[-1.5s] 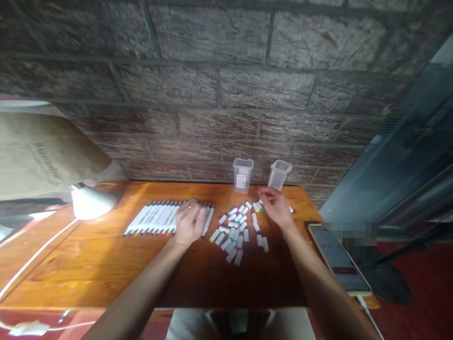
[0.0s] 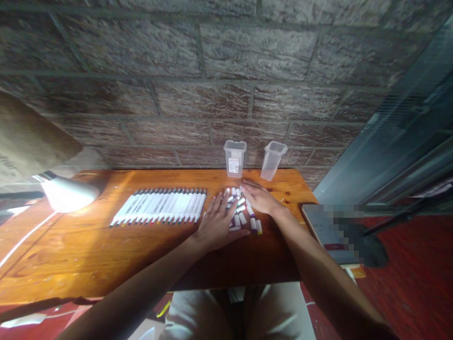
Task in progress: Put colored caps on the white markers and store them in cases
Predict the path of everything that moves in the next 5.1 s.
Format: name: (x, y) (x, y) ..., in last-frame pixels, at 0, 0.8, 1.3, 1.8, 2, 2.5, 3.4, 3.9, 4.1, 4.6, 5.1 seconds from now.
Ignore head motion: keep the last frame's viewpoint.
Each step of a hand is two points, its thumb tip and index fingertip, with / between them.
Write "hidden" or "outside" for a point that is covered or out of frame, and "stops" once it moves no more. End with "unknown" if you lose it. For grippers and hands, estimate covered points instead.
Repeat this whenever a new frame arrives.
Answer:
right hand: (242, 190)/(237, 186) (249, 196)/(245, 199) (265, 201)/(265, 193) (243, 211)/(247, 200) (253, 233)/(255, 213) (253, 212)/(255, 214) (226, 183)/(223, 183) (222, 191)/(228, 199) (226, 194)/(226, 198) (237, 188)/(234, 188) (235, 191)/(232, 192)

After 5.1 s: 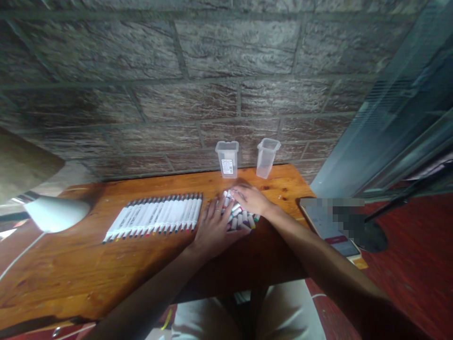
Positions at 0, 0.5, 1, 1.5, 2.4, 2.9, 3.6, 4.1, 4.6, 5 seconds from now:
left hand: (246, 232)/(232, 201) (246, 229)/(234, 201) (242, 226)/(232, 201) (240, 223)/(235, 202) (240, 226)/(243, 211) (198, 208)/(200, 210) (210, 211)/(212, 211) (236, 217)/(230, 195) (243, 221)/(233, 197) (243, 227)/(228, 200)
right hand: (230, 193)/(228, 194) (230, 194)/(227, 195) (237, 183)/(234, 190) (238, 183)/(235, 190) (231, 187)/(227, 189) (226, 195)/(227, 202) (239, 183)/(240, 195) (236, 193)/(233, 194) (234, 194)/(227, 191) (230, 196)/(225, 199)

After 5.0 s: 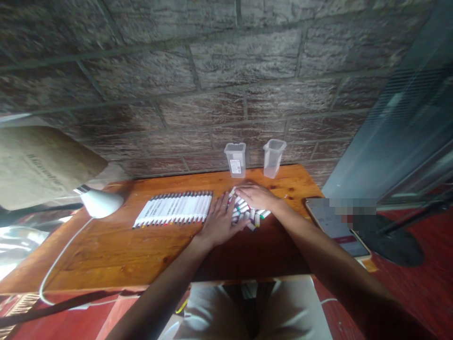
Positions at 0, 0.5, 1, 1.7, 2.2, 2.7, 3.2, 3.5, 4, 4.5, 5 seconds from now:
white dual-tip marker: (207, 206) (207, 206) (207, 206) (207, 206) (207, 206) (207, 206) (207, 206) (211, 207) (211, 193) (218, 179) (212, 179)
right hand: (237, 192)/(233, 196) (238, 190)/(238, 196) (253, 190)/(250, 188) (250, 193)/(246, 190) (254, 194)/(248, 191) (254, 194)/(249, 193) (260, 187)/(256, 193) (261, 187)/(257, 193) (261, 187)/(258, 194) (261, 193)/(259, 194) (261, 196)/(261, 194)

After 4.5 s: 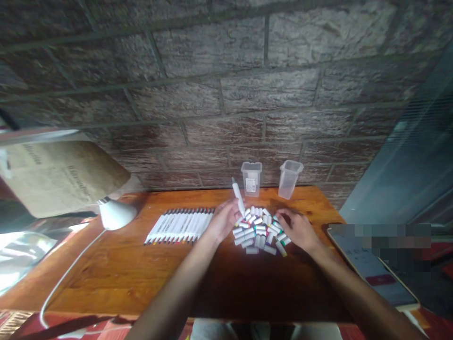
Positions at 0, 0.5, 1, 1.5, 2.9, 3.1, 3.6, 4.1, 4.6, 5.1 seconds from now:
white dual-tip marker: (239, 198) (234, 198) (233, 197) (233, 197) (252, 214) (247, 211) (248, 212) (248, 210) (250, 212) (248, 208)
left hand: (241, 199)/(242, 201) (235, 205)/(236, 199) (234, 205)/(235, 198) (236, 204)/(236, 194) (256, 222)/(254, 215) (251, 215)/(252, 210) (251, 216)/(254, 208) (251, 219)/(254, 209) (254, 221)/(254, 211) (253, 216)/(252, 206)

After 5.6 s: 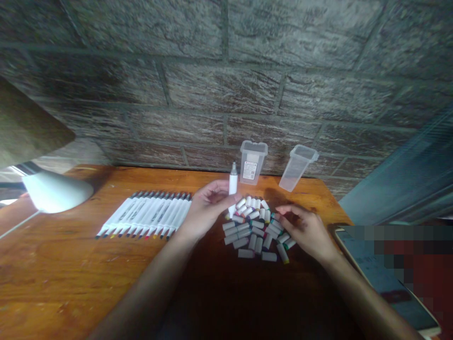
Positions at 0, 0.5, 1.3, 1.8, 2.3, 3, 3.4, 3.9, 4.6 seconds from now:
white dual-tip marker: (233, 191) (232, 188) (254, 205) (258, 208) (284, 200) (284, 199) (282, 200) (283, 202) (282, 206)
white marker cap: hidden hidden hidden hidden (253, 215) (255, 215) (256, 214) (256, 209) (247, 194)
left hand: (241, 198)/(237, 191) (240, 197)/(238, 188) (262, 217)/(251, 211) (263, 223)/(253, 216) (249, 214)/(249, 214) (256, 216)/(253, 223) (254, 215)/(251, 221) (252, 211)/(252, 214) (247, 203)/(248, 193)
right hand: (278, 217)/(275, 212) (269, 224)/(264, 221) (262, 205)/(259, 197) (261, 209)/(257, 205) (287, 190)/(285, 193) stops

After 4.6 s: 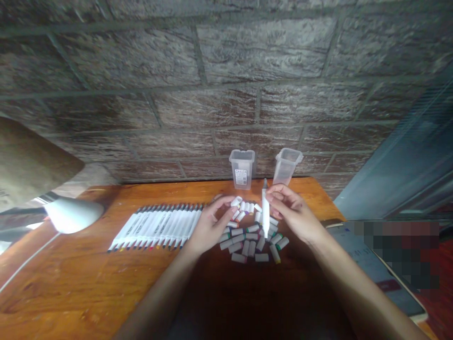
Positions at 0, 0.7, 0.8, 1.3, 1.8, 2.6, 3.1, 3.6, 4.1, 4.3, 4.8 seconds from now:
white dual-tip marker: (265, 210) (286, 191) (286, 195) (278, 203) (282, 205) (277, 207) (292, 194) (292, 187) stops
white marker cap: (236, 201) (239, 205) (239, 205) (240, 207) (240, 207) (242, 208) (242, 209) (245, 210) hidden hidden hidden
left hand: (236, 209)/(238, 200) (238, 213)/(240, 202) (238, 213)/(241, 203) (240, 215)/(243, 204) (240, 214)/(243, 205) (240, 216)/(244, 206) (241, 217)/(244, 208) (241, 219)/(243, 210) (243, 217)/(248, 211) (245, 219)/(250, 215) (245, 216)/(247, 207)
right hand: (268, 198)/(267, 197) (266, 198)/(263, 192) (265, 200)/(262, 195) (258, 209)/(256, 209) (262, 208)/(259, 200) (257, 214)/(252, 208) (268, 199)/(268, 200) (281, 183)/(280, 197) stops

